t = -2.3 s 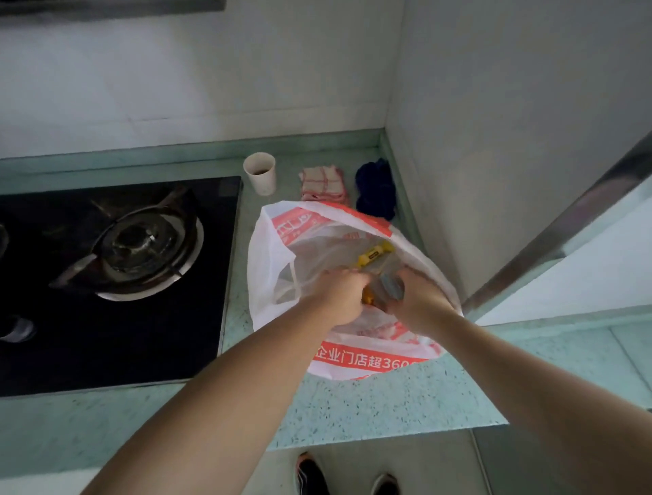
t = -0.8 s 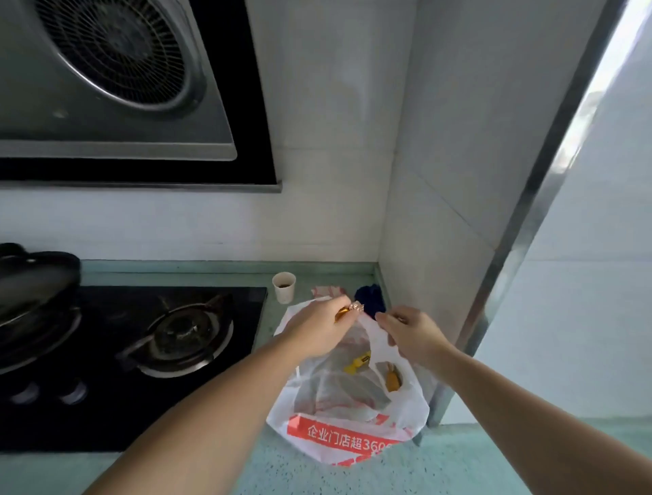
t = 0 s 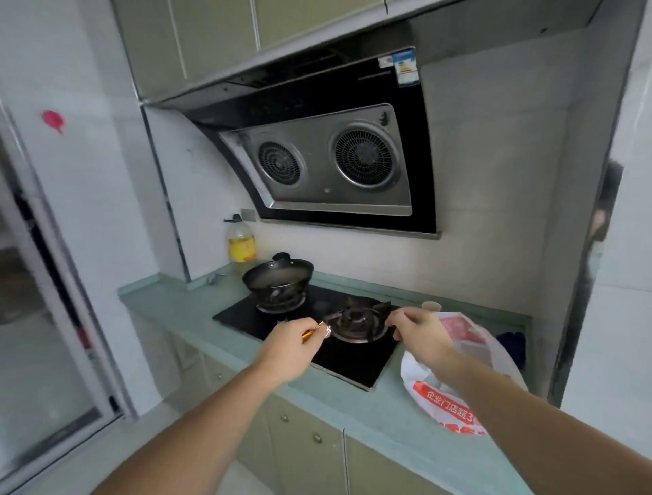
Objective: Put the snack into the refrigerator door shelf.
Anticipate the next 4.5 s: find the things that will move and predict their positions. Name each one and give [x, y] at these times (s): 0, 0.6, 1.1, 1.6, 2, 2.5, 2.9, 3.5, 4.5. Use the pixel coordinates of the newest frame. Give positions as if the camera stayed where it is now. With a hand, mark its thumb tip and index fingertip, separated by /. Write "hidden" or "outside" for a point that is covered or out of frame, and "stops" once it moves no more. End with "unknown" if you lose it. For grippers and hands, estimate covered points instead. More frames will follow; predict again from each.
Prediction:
orange wrapped snack: [311, 332] outside hidden hidden hidden outside outside outside outside
light blue wrapped snack: [308, 366] outside outside hidden outside outside outside outside outside
left hand: [325, 327]/[319, 345] outside unknown
right hand: [396, 316]/[388, 330] outside outside unknown

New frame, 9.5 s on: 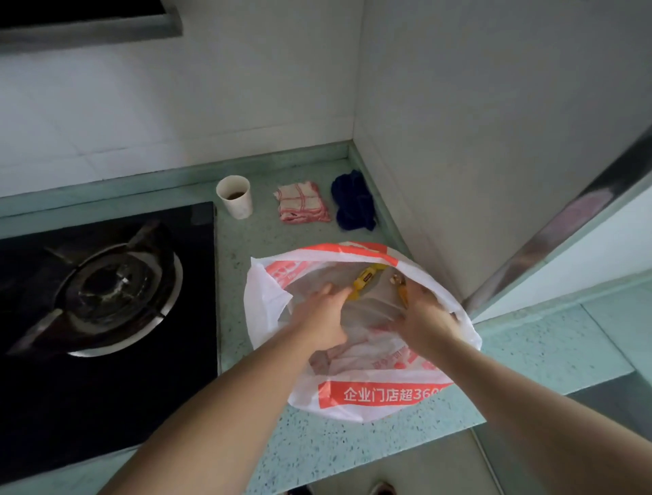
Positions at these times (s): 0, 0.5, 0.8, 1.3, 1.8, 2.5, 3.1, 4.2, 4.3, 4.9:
yellow wrapped snack: [364, 280] [364, 280] [378, 273] [365, 288] [362, 290] [373, 259] outside hidden hidden hidden
orange wrapped snack: [402, 291] [399, 295] [398, 297] [401, 311] [412, 306] [458, 304] hidden hidden hidden hidden
left hand: [340, 335]/[351, 286] [353, 314]/[351, 274] [376, 301]/[372, 267] [359, 295]/[358, 291] [365, 297]/[360, 305] [385, 263]/[371, 286] outside unknown
right hand: [383, 312]/[400, 271] [389, 315]/[398, 275] [386, 310]/[398, 295] [383, 313]/[397, 322] [409, 296]/[401, 297] [418, 275]/[440, 305] unknown

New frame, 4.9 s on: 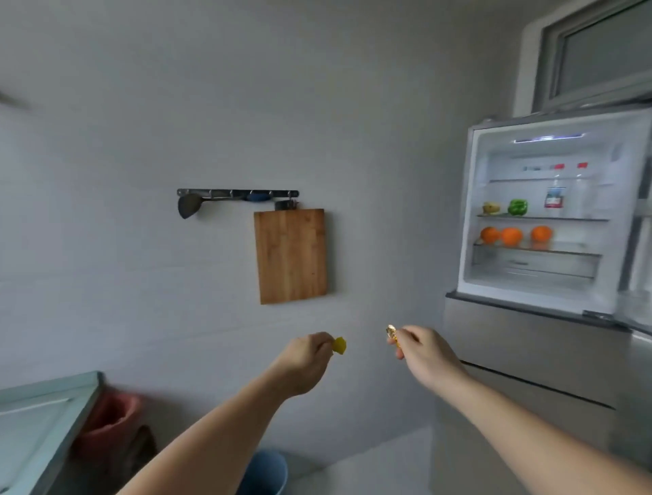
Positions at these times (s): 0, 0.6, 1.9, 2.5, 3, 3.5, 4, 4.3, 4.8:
yellow wrapped snack: [334, 346] [464, 317] [610, 242] outside outside outside outside outside outside
orange wrapped snack: [394, 338] [577, 314] outside outside outside outside outside outside outside
left hand: [326, 343]/[335, 353] [467, 321]/[464, 325] [614, 244]/[620, 250] outside outside outside outside outside outside
right hand: [395, 329]/[390, 348] [573, 314]/[569, 323] outside outside outside outside outside outside outside

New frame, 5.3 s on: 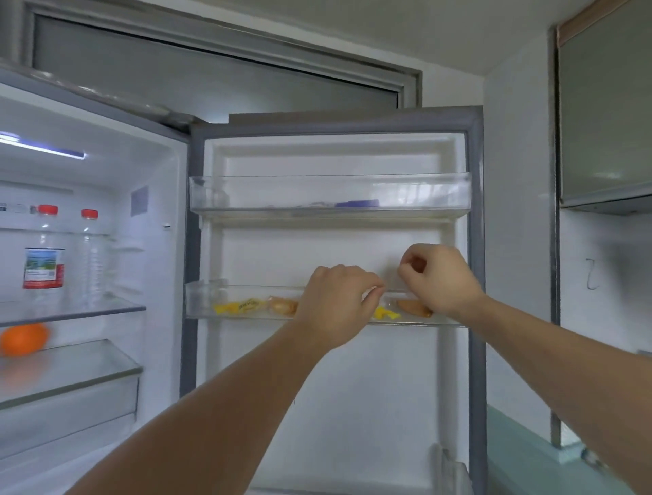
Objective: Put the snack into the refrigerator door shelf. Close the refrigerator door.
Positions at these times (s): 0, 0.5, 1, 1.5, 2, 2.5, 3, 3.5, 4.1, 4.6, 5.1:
refrigerator door with clear shelves: [334, 314] [334, 314] [334, 314] [334, 314] [334, 314] [334, 314] [334, 314] [190, 326] [29, 329] [16, 274] [36, 260]
left hand: [378, 284]/[382, 288] [393, 373]/[392, 334] outside/[450, 483] outside outside outside outside unknown
right hand: [405, 266]/[402, 275] [476, 330]/[487, 298] [502, 430]/[502, 387] [519, 446]/[513, 422] [528, 452]/[507, 439] [535, 470]/[519, 463] outside unknown

